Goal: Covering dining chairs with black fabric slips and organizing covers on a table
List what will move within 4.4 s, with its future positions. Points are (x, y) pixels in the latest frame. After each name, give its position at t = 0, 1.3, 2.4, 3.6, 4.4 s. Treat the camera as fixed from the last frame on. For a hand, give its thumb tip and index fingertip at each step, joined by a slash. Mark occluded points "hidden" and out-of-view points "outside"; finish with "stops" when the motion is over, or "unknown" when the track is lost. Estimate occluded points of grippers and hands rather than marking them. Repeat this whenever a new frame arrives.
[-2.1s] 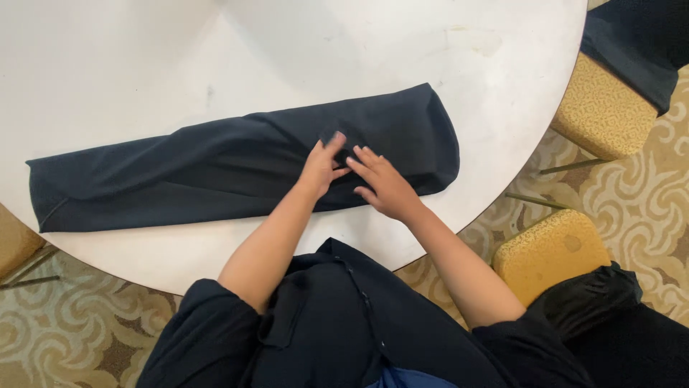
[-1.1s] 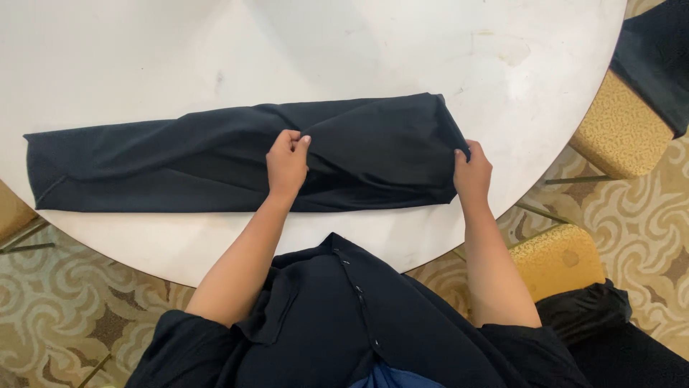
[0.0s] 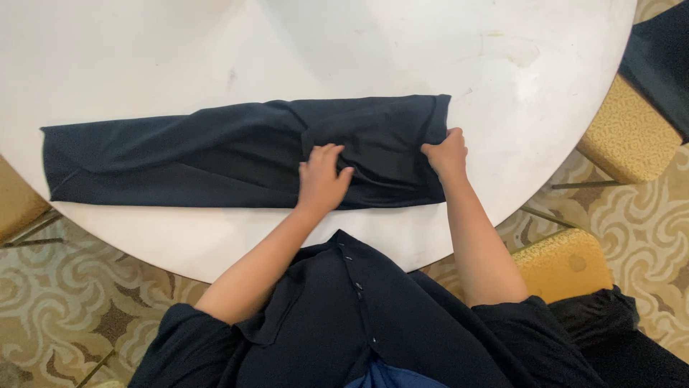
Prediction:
folded black fabric chair cover: (250, 154) (241, 162) (326, 177) (337, 184) (304, 171)
left hand: (353, 168)/(348, 149) (401, 196)/(398, 177) (408, 246)/(401, 230) (396, 240)/(369, 222) (317, 214)/(321, 220)
right hand: (424, 151)/(448, 137) (426, 157)/(400, 158) (436, 176)/(411, 173) (385, 154)/(391, 140) (364, 157)/(349, 135)

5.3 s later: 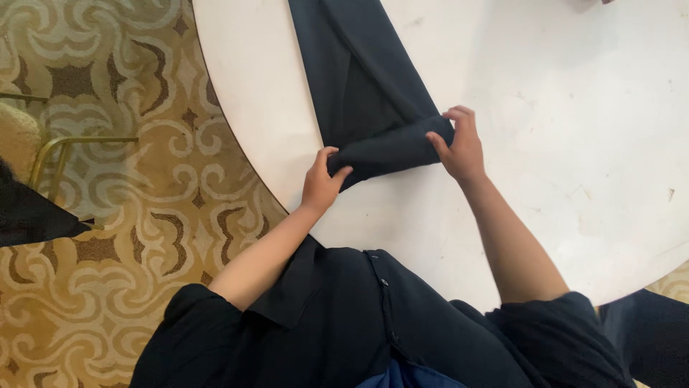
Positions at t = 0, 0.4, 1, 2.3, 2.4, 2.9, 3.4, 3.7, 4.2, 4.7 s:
folded black fabric chair cover: (372, 108) (367, 102) (360, 76) (362, 54) (360, 52) (363, 68) (370, 44) (350, 63) (406, 117) (487, 119)
left hand: (349, 170)/(336, 151) (332, 143)/(327, 147) (338, 126)/(295, 81) (310, 89)/(297, 77) (303, 70)/(294, 64) (304, 103)/(292, 90) (335, 116)/(336, 107) (360, 87)/(351, 82) (394, 109)/(401, 116) (494, 118)/(462, 86)
right hand: (426, 135)/(443, 114) (432, 141)/(425, 106) (415, 60)/(423, 79) (375, 119)/(375, 68) (382, 115)/(374, 59) (388, 86)/(390, 68) (379, 98)/(390, 41) (368, 121)/(381, 70) (472, 131)/(456, 127) (478, 126)/(505, 102)

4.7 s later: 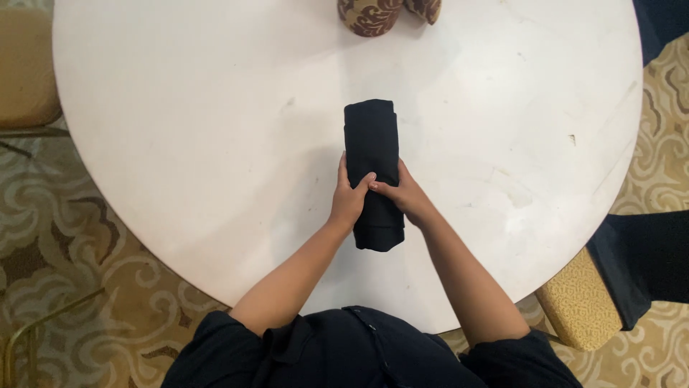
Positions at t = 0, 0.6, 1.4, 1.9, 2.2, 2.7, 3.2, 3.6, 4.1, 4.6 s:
folded black fabric chair cover: (374, 170) (377, 125) (363, 246) (288, 222) (286, 227) (274, 220) (218, 203) (192, 187) (226, 191) (243, 191)
left hand: (375, 171)/(344, 151) (327, 192)/(312, 170) (367, 245)/(338, 218) (282, 223)/(262, 195) (318, 264)/(309, 234) (279, 251)/(275, 212) (190, 212)/(184, 188) (158, 197)/(124, 169) (158, 184)/(149, 147) (217, 140)/(235, 129)
right hand: (367, 182)/(384, 147) (370, 124)/(390, 111) (368, 273)/(386, 247) (405, 357)/(413, 334) outside outside (341, 315)/(342, 303) (275, 261)/(282, 228) (347, 229)/(348, 215) (354, 208)/(359, 207)

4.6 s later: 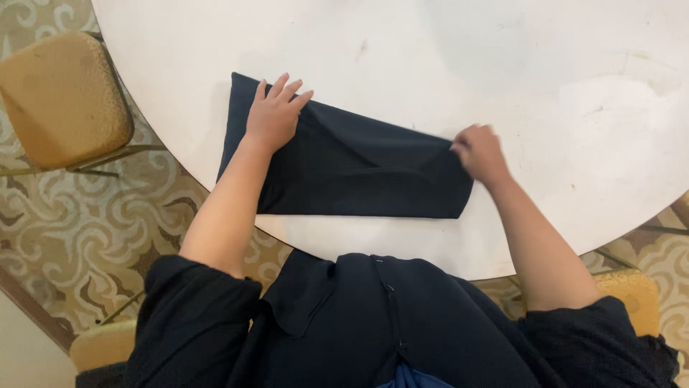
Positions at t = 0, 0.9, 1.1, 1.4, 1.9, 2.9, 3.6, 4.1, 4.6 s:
folded black fabric chair cover: (334, 160) (342, 154) (339, 156) (340, 158) (346, 162) (354, 167) (374, 172) (392, 180) (410, 183)
left hand: (295, 113)/(309, 95) (252, 164)/(222, 147) (249, 160)/(221, 149) (272, 181)/(260, 166) (288, 221)/(288, 219) (275, 164)/(247, 139) (324, 173)/(280, 135) (374, 201)/(371, 169) (388, 193)/(371, 147)
right hand: (452, 146)/(457, 144) (414, 218)/(413, 216) (419, 234)/(420, 236) (428, 230)/(440, 220) (445, 244)/(450, 247) (408, 237)/(426, 212) (443, 199)/(455, 179) (464, 198)/(476, 180) (436, 193)/(438, 176)

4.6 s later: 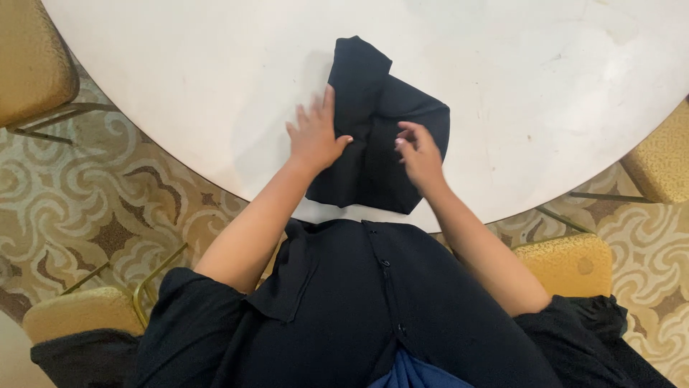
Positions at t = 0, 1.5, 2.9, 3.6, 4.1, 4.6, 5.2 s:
folded black fabric chair cover: (371, 129) (450, 169) (243, 92) (223, 65) hidden hidden hidden
yellow banquet chair with black slip: (576, 300) (576, 300) (576, 300) (576, 300) (576, 300) (576, 300) (561, 315)
left hand: (350, 141)/(331, 89) (434, 181)/(416, 161) (263, 134)/(257, 84) (306, 156)/(276, 125) unknown
right hand: (399, 141)/(402, 124) (428, 184)/(446, 180) (405, 260)/(406, 257) (422, 387)/(417, 384) outside outside outside

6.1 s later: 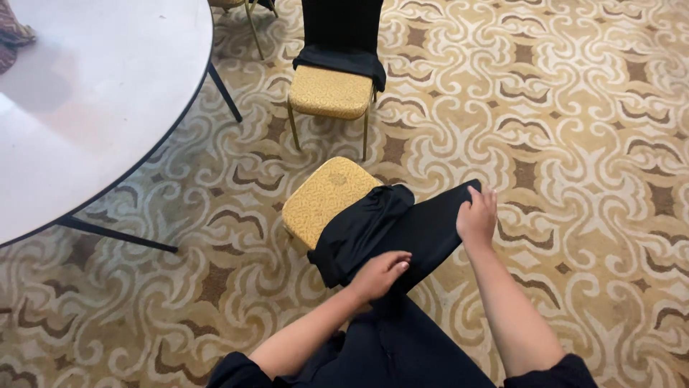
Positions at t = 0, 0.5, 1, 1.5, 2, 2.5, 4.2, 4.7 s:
yellow banquet chair with black slip: (361, 228) (362, 226) (377, 220) (384, 219) (381, 232) (391, 241) outside hidden
left hand: (406, 265)/(412, 254) (422, 279)/(411, 238) (426, 278)/(414, 241) (433, 277)/(414, 242) (436, 273)/(414, 241) (431, 275)/(408, 259) unknown
right hand: (468, 202)/(469, 188) (439, 194)/(443, 187) (451, 191)/(443, 194) (457, 190)/(453, 191) (466, 182)/(453, 184) (483, 182)/(469, 187) unknown

